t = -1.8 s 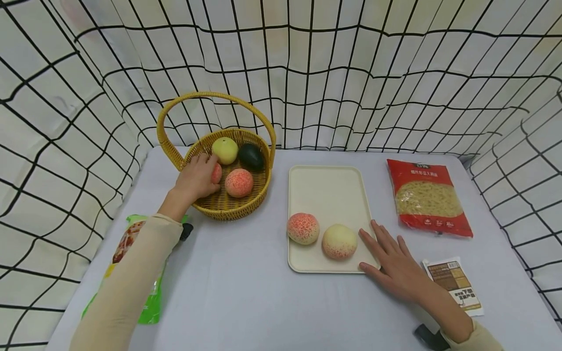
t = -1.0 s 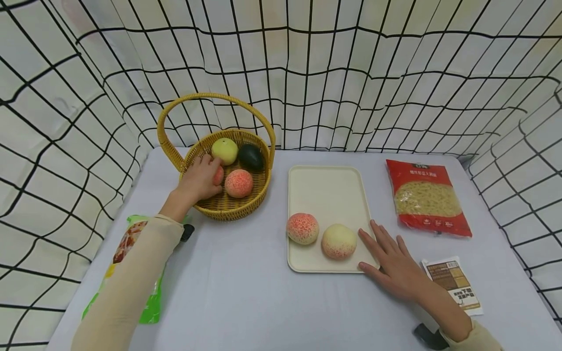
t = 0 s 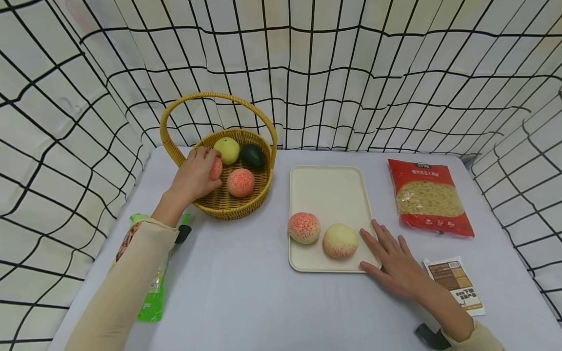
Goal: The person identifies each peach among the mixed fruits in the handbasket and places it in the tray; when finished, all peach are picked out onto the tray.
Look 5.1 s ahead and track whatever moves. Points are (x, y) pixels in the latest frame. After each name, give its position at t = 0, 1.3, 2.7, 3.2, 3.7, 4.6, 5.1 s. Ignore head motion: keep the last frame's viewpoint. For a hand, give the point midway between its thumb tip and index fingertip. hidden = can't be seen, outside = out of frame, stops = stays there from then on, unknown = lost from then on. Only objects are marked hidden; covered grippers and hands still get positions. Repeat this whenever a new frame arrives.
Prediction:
pink-red speckled peach: (210, 168) (224, 166) (266, 173) (286, 177) (302, 181) (309, 186) (307, 188)
left hand: (209, 168) (224, 165) (266, 173) (284, 177) (301, 180) (309, 186) (307, 187)

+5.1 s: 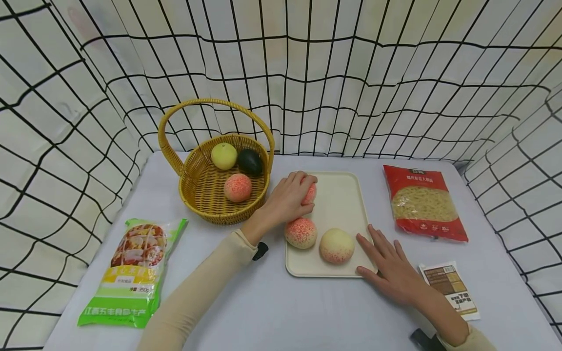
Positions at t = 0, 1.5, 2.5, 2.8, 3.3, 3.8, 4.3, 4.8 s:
left hand: (304, 192) (305, 194) (304, 191) (303, 189) (298, 187) (294, 187) (283, 186) (261, 183)

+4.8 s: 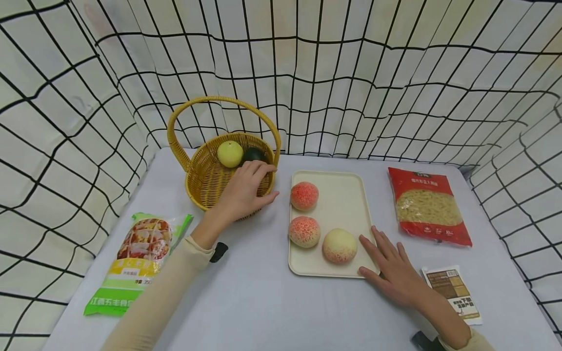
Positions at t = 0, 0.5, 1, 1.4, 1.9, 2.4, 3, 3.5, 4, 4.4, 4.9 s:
left hand: (266, 181) (253, 179) (245, 179) (244, 180) (244, 182) (245, 184) stops

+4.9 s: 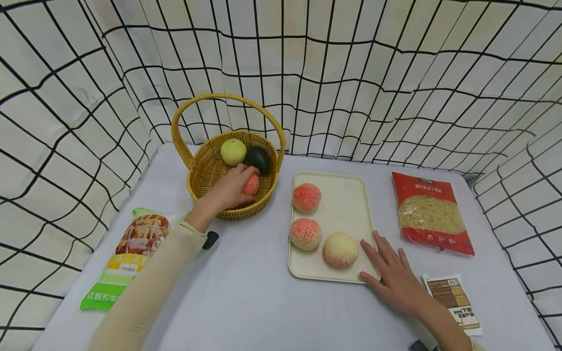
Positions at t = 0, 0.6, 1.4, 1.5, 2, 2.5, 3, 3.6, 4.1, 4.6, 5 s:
pink-red speckled peach: (247, 185) (249, 184) (251, 177) (250, 177) (251, 176) (253, 175) (254, 174) (259, 174) (264, 175) (269, 174) (284, 175)
left hand: (247, 186) (249, 185) (251, 177) (251, 177) (252, 175) (253, 175) (254, 174) (259, 174) (263, 174) (269, 174) (282, 175)

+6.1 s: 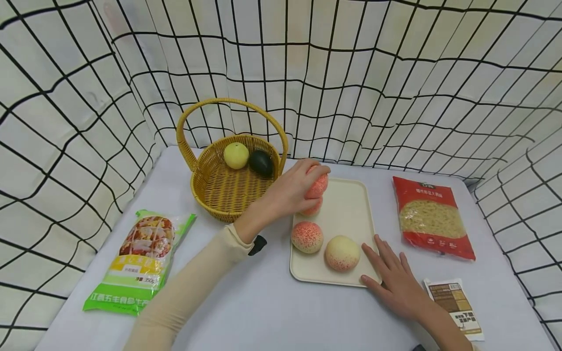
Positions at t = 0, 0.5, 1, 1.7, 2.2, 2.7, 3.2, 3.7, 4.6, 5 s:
pink-red speckled peach: (315, 182) (327, 186) (336, 190) (341, 194) (342, 196) (343, 200) (340, 205) stops
left hand: (313, 185) (324, 188) (334, 192) (339, 196) (341, 199) (341, 203) (339, 206) stops

